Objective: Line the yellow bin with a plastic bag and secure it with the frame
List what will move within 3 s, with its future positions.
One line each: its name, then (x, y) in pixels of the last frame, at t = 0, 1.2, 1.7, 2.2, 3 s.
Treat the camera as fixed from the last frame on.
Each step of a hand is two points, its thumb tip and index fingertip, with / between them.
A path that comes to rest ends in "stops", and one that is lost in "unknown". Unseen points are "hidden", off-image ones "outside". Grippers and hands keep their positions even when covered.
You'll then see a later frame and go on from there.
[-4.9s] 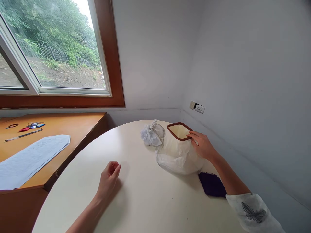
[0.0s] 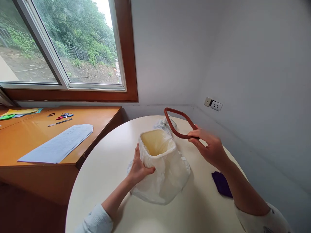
yellow plastic bin: (156, 153) (144, 147) (154, 152) (167, 151) (167, 151)
brown bin frame: (181, 124) (194, 150) (202, 151) (204, 155) (204, 155)
empty white plastic bag: (159, 173) (149, 165) (158, 170) (164, 174) (163, 163)
left hand: (155, 167)/(141, 141) (143, 159)/(133, 138) (153, 164)/(143, 138) (149, 165)/(146, 138) (142, 145)/(138, 148)
right hand: (191, 140)/(188, 140) (195, 159)/(193, 162) (202, 161)/(201, 161) (185, 150)/(185, 150) (184, 137)/(185, 141)

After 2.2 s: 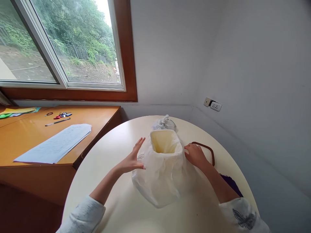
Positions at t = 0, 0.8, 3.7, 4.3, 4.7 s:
empty white plastic bag: (163, 175) (161, 165) (115, 158) (112, 163) (107, 158)
left hand: (147, 166)/(145, 139) (141, 146)/(136, 149) (108, 159)/(98, 168) (131, 156)/(127, 139) (128, 164)/(123, 149)
right hand: (184, 151)/(184, 151) (183, 138)/(184, 142) (173, 157)/(168, 157) (172, 157)/(167, 157) (170, 156)/(165, 155)

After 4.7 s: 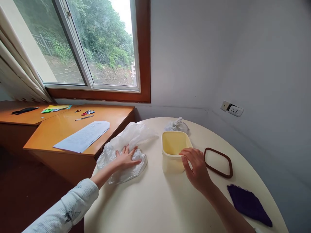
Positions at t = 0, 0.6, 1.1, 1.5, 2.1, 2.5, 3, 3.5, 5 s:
yellow plastic bin: (175, 151) (173, 149) (170, 148) (160, 144) (159, 143) (160, 144) (160, 143) (160, 141) (160, 141)
empty white plastic bag: (124, 153) (119, 156) stops
white plastic bag with scraps inside: (178, 127) (178, 127) (178, 127) (178, 127) (178, 127) (178, 127) (178, 127) (178, 127) (183, 135)
left hand: (141, 160)/(137, 147) (150, 161)/(151, 149) (161, 164)/(159, 151) (157, 155)/(154, 151) (156, 154)/(152, 152) (156, 155)/(152, 152) (156, 155)/(152, 148) (152, 153)/(147, 151) (169, 170)/(170, 159)
right hand: (185, 158)/(179, 157) (187, 158)/(191, 144) (178, 166)/(177, 155) unknown

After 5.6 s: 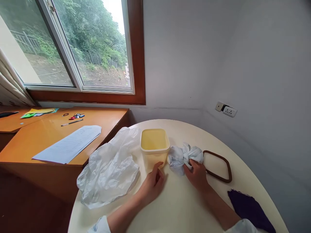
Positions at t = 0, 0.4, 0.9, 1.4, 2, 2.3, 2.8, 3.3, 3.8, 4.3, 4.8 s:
white plastic bag with scraps inside: (185, 158) (185, 168) (184, 177) (182, 177) (182, 180) (181, 175) (185, 183) (183, 183) (185, 184) (189, 181) (189, 187)
left hand: (163, 175)/(164, 165) (168, 178)/(174, 173) (178, 179)/(186, 171) (174, 176)/(179, 169) (178, 173)/(180, 173) (179, 170)/(179, 170) (182, 171)/(178, 170) (181, 172)/(181, 171) (179, 169)/(178, 171) (180, 169)/(179, 170) (179, 167)/(176, 170)
right hand: (186, 163)/(189, 170) (189, 177)/(187, 176) (191, 178)/(187, 176) (191, 179)/(188, 183) (191, 184)/(190, 181) (187, 178)/(188, 179) (192, 172)/(193, 175) (184, 179)/(186, 176) (189, 176)/(190, 179) (197, 168)/(195, 169) (193, 170)/(190, 169)

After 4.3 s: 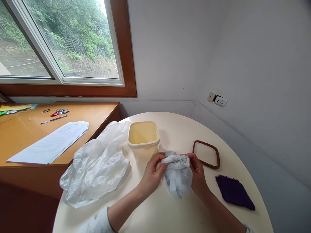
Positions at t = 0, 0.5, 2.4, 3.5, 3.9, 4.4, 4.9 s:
white plastic bag with scraps inside: (177, 173) (176, 179) (181, 181) (182, 176) (181, 174) (173, 198) (152, 185)
left hand: (169, 162)/(168, 163) (167, 160)/(165, 163) (168, 168)/(169, 169) (164, 166)/(163, 159) (140, 162)/(141, 162) (138, 155)/(139, 150) (140, 154)/(138, 158)

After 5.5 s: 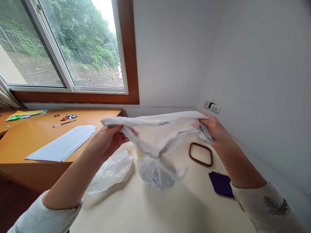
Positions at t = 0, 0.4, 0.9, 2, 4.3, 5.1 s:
white plastic bag with scraps inside: (158, 152) (159, 154) (161, 162) (163, 175) (153, 126) (147, 136)
left hand: (126, 122)/(131, 125) (122, 122)/(124, 121) (129, 143)/(129, 141) (130, 176)/(135, 167) (144, 131)/(148, 129) (137, 135)/(140, 135)
right hand: (194, 118)/(193, 118) (203, 116)/(202, 115) (200, 141)/(202, 139) (196, 172)/(189, 160) unknown

